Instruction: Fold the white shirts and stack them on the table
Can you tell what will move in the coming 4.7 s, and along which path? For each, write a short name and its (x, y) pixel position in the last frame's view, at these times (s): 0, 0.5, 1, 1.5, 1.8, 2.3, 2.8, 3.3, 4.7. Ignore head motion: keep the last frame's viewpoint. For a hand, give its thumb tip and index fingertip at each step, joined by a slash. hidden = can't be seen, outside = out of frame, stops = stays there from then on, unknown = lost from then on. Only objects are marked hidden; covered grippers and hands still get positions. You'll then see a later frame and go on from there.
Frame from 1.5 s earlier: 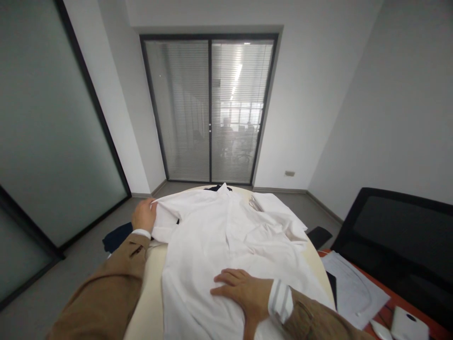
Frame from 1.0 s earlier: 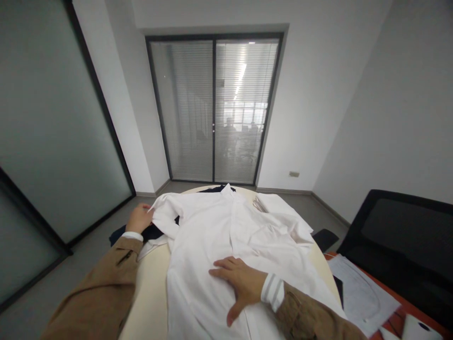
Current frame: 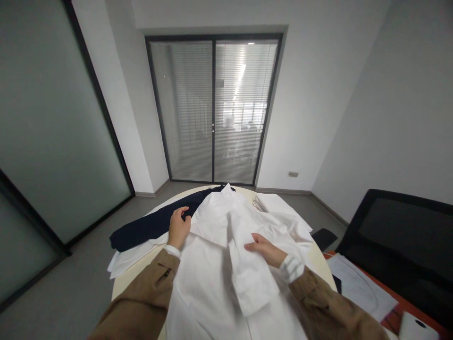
white long-sleeved shirt: (228, 260) (232, 259) (231, 257) (225, 250) (222, 246) (221, 245) (217, 243) (223, 245) (235, 258)
left hand: (188, 216)/(189, 209) (186, 231)/(191, 225) (186, 223)/(189, 219) (188, 223)/(191, 219) (188, 223)/(192, 219) (185, 225)/(192, 224) (188, 225)/(195, 225) (189, 223)/(191, 220) (186, 228)/(187, 219)
right hand: (242, 245)/(240, 246) (273, 272)/(266, 266) (254, 242)/(258, 238) (218, 216)/(222, 223) (217, 202)/(216, 205) (214, 207)/(217, 208) (210, 187)/(209, 190) (218, 217)/(222, 214) (256, 274)/(259, 269)

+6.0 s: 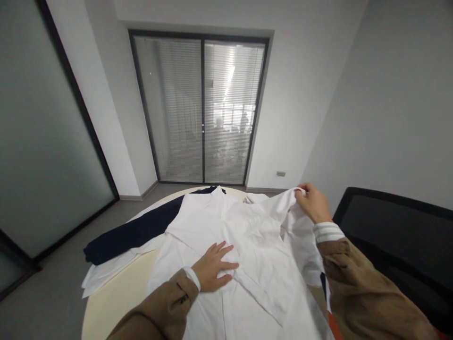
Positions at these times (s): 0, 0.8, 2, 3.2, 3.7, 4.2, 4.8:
white long-sleeved shirt: (235, 253) hidden (230, 254) (224, 248) (222, 249) (222, 249) (225, 252)
left hand: (230, 279)/(239, 267) (230, 280)/(238, 268) (217, 236)/(219, 228) (213, 236)/(213, 237) (208, 244)/(212, 238) (206, 234)/(205, 233) (212, 232)/(210, 234)

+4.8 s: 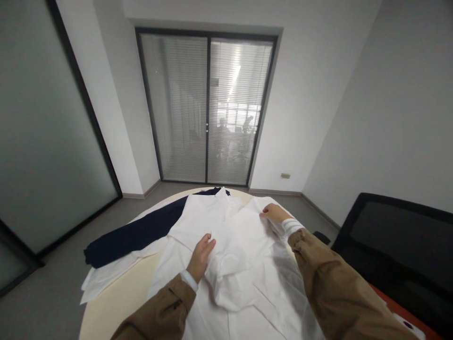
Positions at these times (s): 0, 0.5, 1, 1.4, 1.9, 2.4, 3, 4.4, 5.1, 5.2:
white long-sleeved shirt: (230, 261) (231, 262) (232, 266) (225, 270) (227, 269) (221, 272) (219, 272) (219, 280) (229, 278) (231, 277)
left hand: (217, 239)/(215, 241) (223, 251)/(213, 254) (227, 276)/(232, 264) (224, 240)/(225, 236) (217, 247)/(217, 250) (206, 252)/(207, 243) (179, 287)/(190, 255) (158, 264)/(153, 262) (183, 228)/(182, 228) (186, 225)/(187, 223)
right hand: (261, 215)/(263, 215) (275, 203)/(273, 205) (273, 211)/(276, 204) (237, 272)/(230, 254) (254, 265)/(248, 256) (237, 272)/(229, 269) (239, 287)/(226, 275) (233, 306)/(219, 263) (203, 293)/(198, 259) (204, 295)/(199, 262)

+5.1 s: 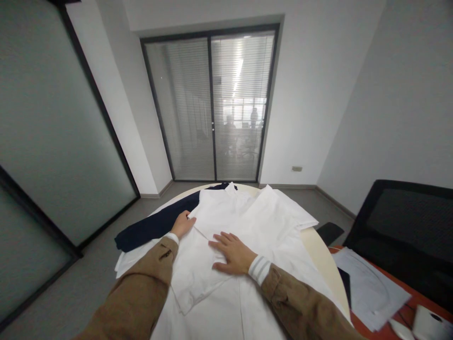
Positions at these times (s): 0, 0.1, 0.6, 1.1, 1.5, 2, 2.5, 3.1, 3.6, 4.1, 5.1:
white long-sleeved shirt: (237, 260) (239, 259) (239, 259) (237, 261) (239, 263) (240, 261) (239, 260) (241, 257) (241, 239) (235, 234) (249, 250)
left hand: (194, 218)/(194, 219) (197, 216)/(198, 214) (228, 219)/(227, 217) (232, 244)/(228, 234) (229, 271)/(229, 240) outside/(228, 327) outside outside (242, 265)/(245, 257) (245, 274)/(249, 251) (234, 274)/(240, 247)
right hand: (214, 270)/(209, 243) (215, 272)/(210, 246) (229, 235)/(230, 221) (237, 236)/(233, 227) (237, 229)/(236, 222) (239, 232)/(238, 222) (239, 234)/(235, 225) (238, 228)/(240, 214) (234, 205)/(240, 200) (235, 203)/(234, 194) (271, 209)/(274, 206)

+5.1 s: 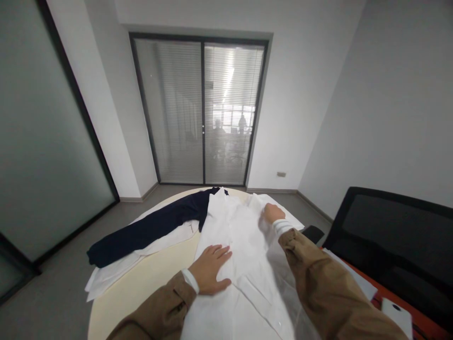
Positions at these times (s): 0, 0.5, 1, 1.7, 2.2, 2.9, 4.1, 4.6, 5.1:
white long-sleeved shirt: (241, 257) (238, 256) (237, 261) (235, 271) (235, 277) (234, 263) (234, 267) stops
left hand: (228, 286)/(233, 255) (231, 293)/(236, 257) (230, 290)/(234, 256) (226, 261)/(227, 233) (233, 256)/(236, 245) (230, 248)/(234, 235) (284, 333)/(277, 324) outside outside
right hand: (263, 215)/(265, 211) (244, 209)/(247, 203) unknown

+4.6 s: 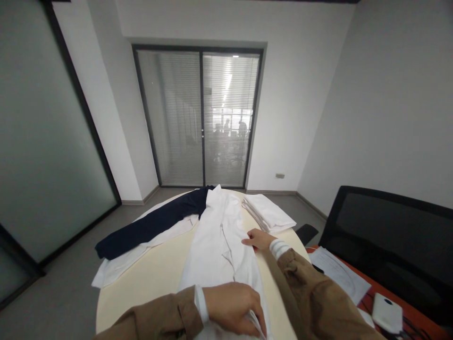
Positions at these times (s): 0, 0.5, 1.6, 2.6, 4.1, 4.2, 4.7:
white long-sleeved shirt: (225, 257) (225, 258) (224, 259) (222, 258) (229, 246) stops
left hand: outside/(266, 337) outside/(256, 327) outside outside/(241, 334) (222, 244)/(222, 229) stops
right hand: (242, 243)/(250, 247) (241, 241)/(247, 244) (242, 230)/(245, 233) (225, 220)/(225, 220) (241, 203)/(239, 202) (241, 203)/(239, 202) (238, 193)/(238, 195)

